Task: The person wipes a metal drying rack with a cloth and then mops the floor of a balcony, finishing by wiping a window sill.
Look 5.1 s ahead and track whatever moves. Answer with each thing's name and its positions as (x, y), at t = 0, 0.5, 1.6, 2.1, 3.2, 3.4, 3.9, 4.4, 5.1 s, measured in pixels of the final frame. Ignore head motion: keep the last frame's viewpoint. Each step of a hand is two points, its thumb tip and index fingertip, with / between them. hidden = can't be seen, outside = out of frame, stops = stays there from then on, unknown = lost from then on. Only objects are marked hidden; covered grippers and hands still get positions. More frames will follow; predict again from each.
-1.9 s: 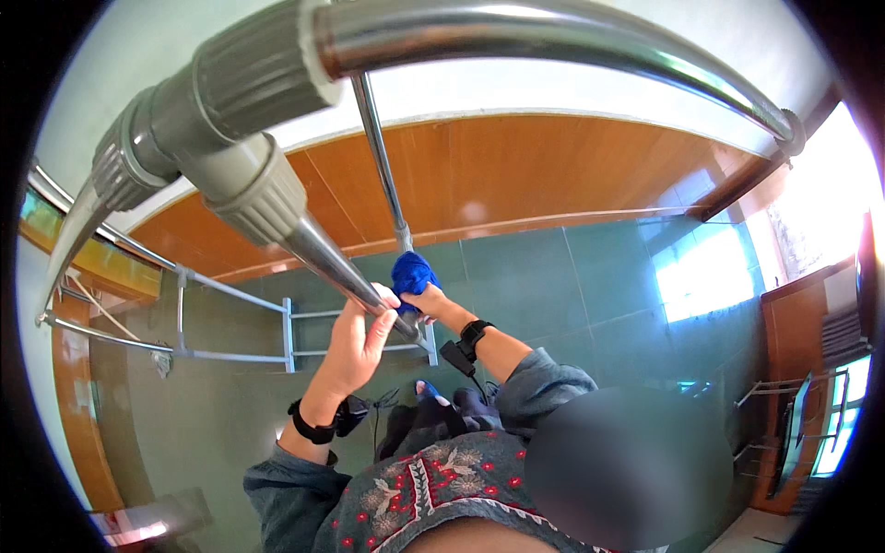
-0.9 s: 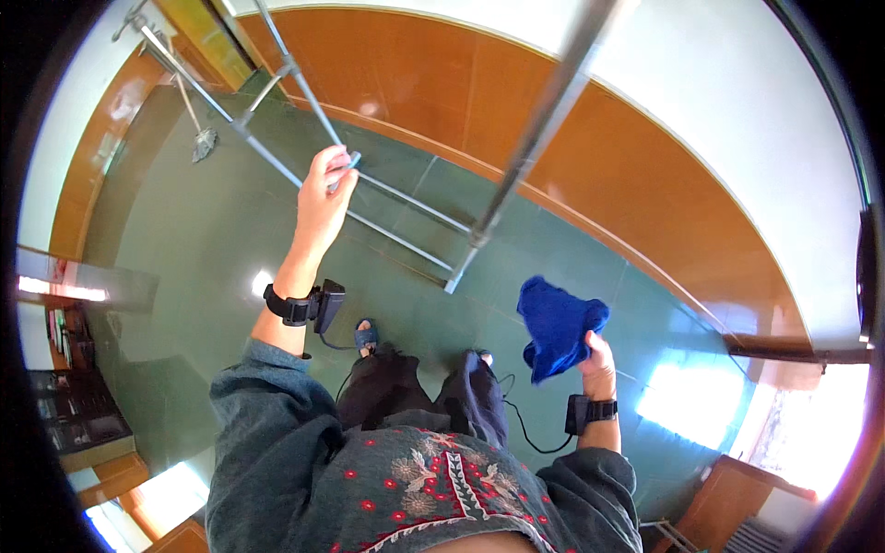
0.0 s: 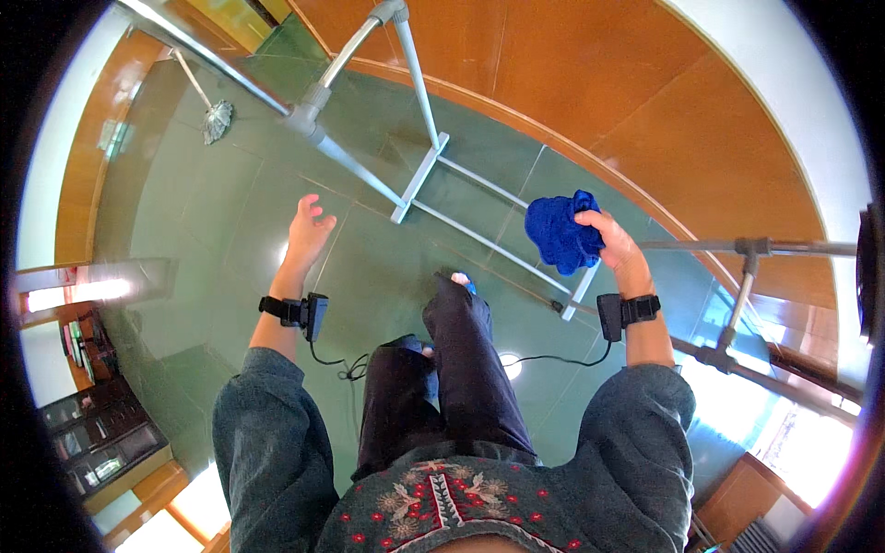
blue cloth: (561, 232) (456, 196) (399, 219) (439, 165) (578, 251) (573, 243) (435, 192) (529, 270) (595, 265)
left hand: (333, 218)/(316, 195) (372, 178)/(364, 163) (368, 173)/(365, 164) (364, 175)/(361, 167) (326, 171)/(327, 161) (332, 169)/(332, 159) (341, 167)/(340, 156) (338, 163)/(340, 153) (323, 165)/(322, 157)
right hand: (582, 211)/(567, 212) (458, 191)/(456, 180) (407, 229)/(397, 224) (448, 155)/(447, 146) (581, 253)/(587, 250) (570, 240)/(574, 236) (424, 219)/(418, 213) (543, 288)/(550, 276) (594, 276)/(603, 272)

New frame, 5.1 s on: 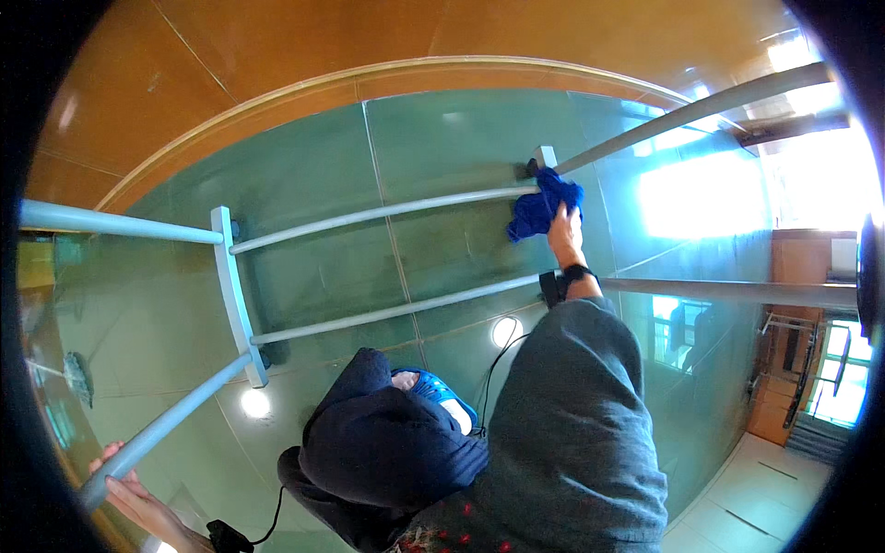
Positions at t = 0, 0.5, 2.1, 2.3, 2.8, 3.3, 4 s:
blue cloth: (543, 205) (518, 173) (478, 320) (455, 301) hidden hidden (678, 411)
left hand: (107, 483)/(100, 457) (113, 490)/(103, 465) (110, 454)/(98, 423) (121, 465)/(96, 445) (219, 472)/(211, 467) (363, 525)/(366, 519) outside
right hand: (553, 220)/(560, 206) (538, 172)/(540, 166) (486, 304)/(486, 295) (469, 294)/(475, 282) (526, 278)/(524, 270) (500, 315)/(501, 296) (715, 413)/(706, 395)

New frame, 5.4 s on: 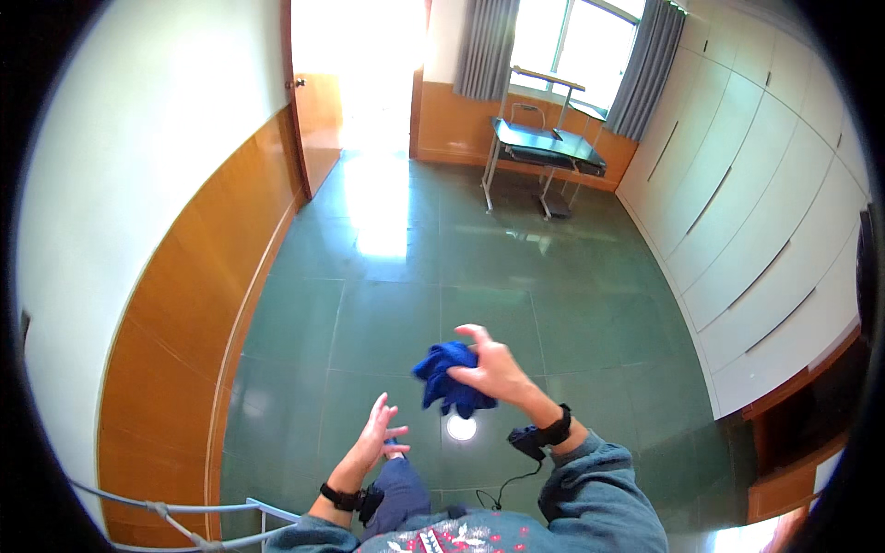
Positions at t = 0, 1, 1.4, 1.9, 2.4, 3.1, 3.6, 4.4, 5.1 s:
blue cloth: (449, 379) (319, 196) (317, 160) (345, 111) (342, 97) (358, 80) (365, 74) (382, 76) (377, 56)
wooden-handled mop with purple rag head: hidden hidden hidden (402, 116) (402, 116) (402, 116) (402, 116) (418, 100) (393, 93)
left hand: (385, 408)/(391, 401) (307, 185)/(320, 191) (308, 151)/(318, 156) (340, 105)/(348, 108) (339, 93)/(343, 96) (357, 78)/(360, 81) (367, 72)/(369, 76) (383, 74)/(384, 77) (377, 54)/(370, 57)
right hand: (456, 365)/(462, 333) (424, 88)/(421, 88) (377, 62)/(374, 55) (393, 54)/(390, 47) (375, 51)/(374, 46) (385, 39)/(384, 34) (420, 77)/(423, 79) (437, 92)/(437, 93) (382, 88)/(383, 87)

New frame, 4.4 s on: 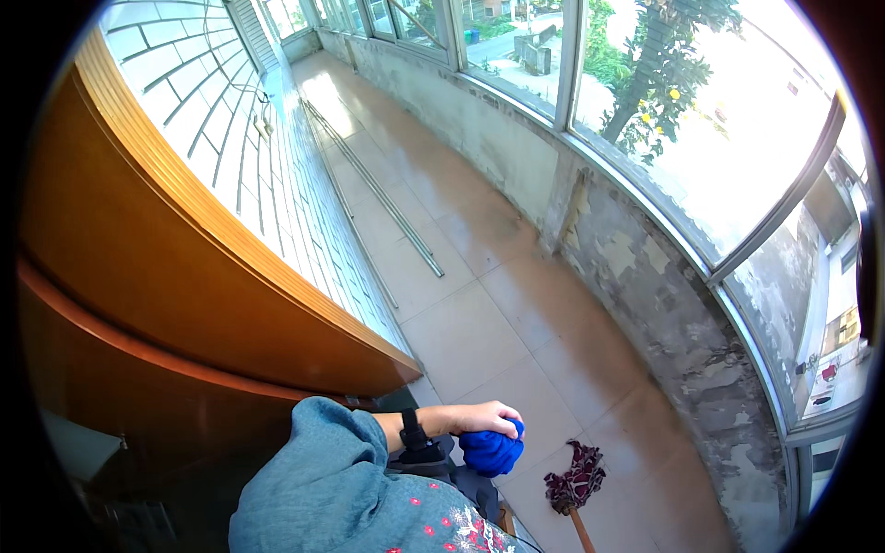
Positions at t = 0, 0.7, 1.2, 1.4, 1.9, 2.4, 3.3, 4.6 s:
blue cloth: (492, 448) (454, 439) (397, 459) (357, 452) (274, 409) (339, 396) (650, 452) (455, 452)
wooden-handled mop with purple rag head: (578, 520) (549, 451) (523, 455) (509, 435) (448, 361) (496, 423) (578, 506) (499, 493)
left hand: (516, 434)/(521, 436) (475, 414)/(483, 337) (423, 452)/(438, 442) (373, 446)/(386, 437) (253, 377)/(263, 363) (338, 353)/(348, 342) (668, 441)/(668, 439) (431, 439)/(429, 445)
right hand: (654, 528)/(645, 533) (514, 429)/(526, 424) (523, 442)/(510, 444) (497, 426)/(497, 427) (396, 355)/(400, 359) (460, 400)/(462, 415) (591, 487)/(581, 478) (342, 414)/(342, 407)

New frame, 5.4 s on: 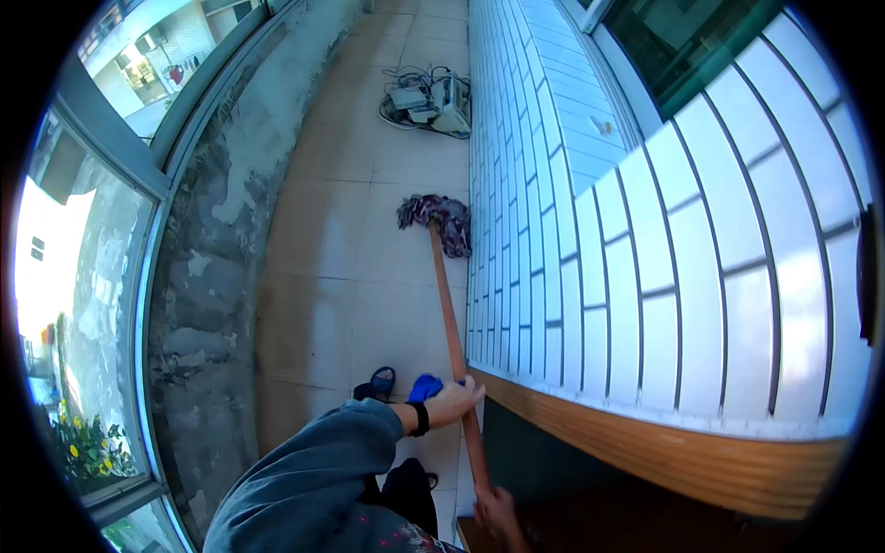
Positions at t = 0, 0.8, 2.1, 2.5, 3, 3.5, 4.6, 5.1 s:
blue cloth: (426, 388) (426, 391) (378, 362) (409, 454) (430, 463) (407, 421) (436, 408) (415, 395)
wooden-handled mop with purple rag head: (447, 301) (432, 277) (375, 266) (373, 369) (375, 415) (405, 317) (450, 335) (431, 430)
left hand: (462, 405)/(472, 394) (457, 412)/(484, 394) (408, 367)/(425, 334) (437, 448)/(436, 434) (461, 490)/(462, 480) (440, 417)/(440, 386) (467, 425)/(472, 421) (475, 539)/(476, 538)
right hand: (476, 488)/(478, 490) (485, 496)/(480, 502) (443, 460)/(451, 465) outside outside (487, 519)/(485, 524) outside outside

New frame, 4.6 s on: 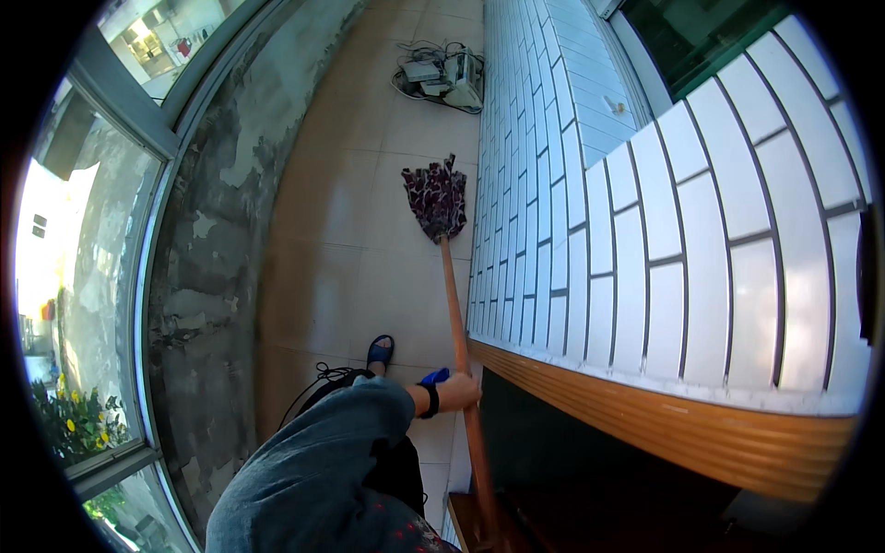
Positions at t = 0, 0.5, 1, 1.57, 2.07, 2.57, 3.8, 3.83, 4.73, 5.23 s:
blue cloth: (436, 377) (416, 364) (395, 350) (364, 294) (400, 337) (328, 224) (384, 198) (385, 199) (378, 162) (409, 164)
wooden-handled mop with purple rag head: (454, 304) (429, 401) (400, 298) (371, 224) (385, 230) (368, 103) (302, 162) (301, 163) (356, 104) (373, 106)
left hand: (466, 396)/(471, 393) (467, 515)/(469, 514) (429, 361)/(431, 356) (399, 293)/(403, 286) (440, 337)/(442, 331) (361, 208)/(359, 198) (388, 170)/(386, 169) (388, 169)/(385, 167) (415, 132)/(413, 117) (444, 146)/(443, 141)
right hand: (505, 539)/(495, 538) outside (514, 489)/(502, 487) (457, 415)/(464, 414) (478, 465)/(483, 460) (405, 186)/(414, 190) (492, 140)/(492, 134) (494, 132)/(496, 127) (469, 136)/(476, 140) (501, 167)/(514, 168)

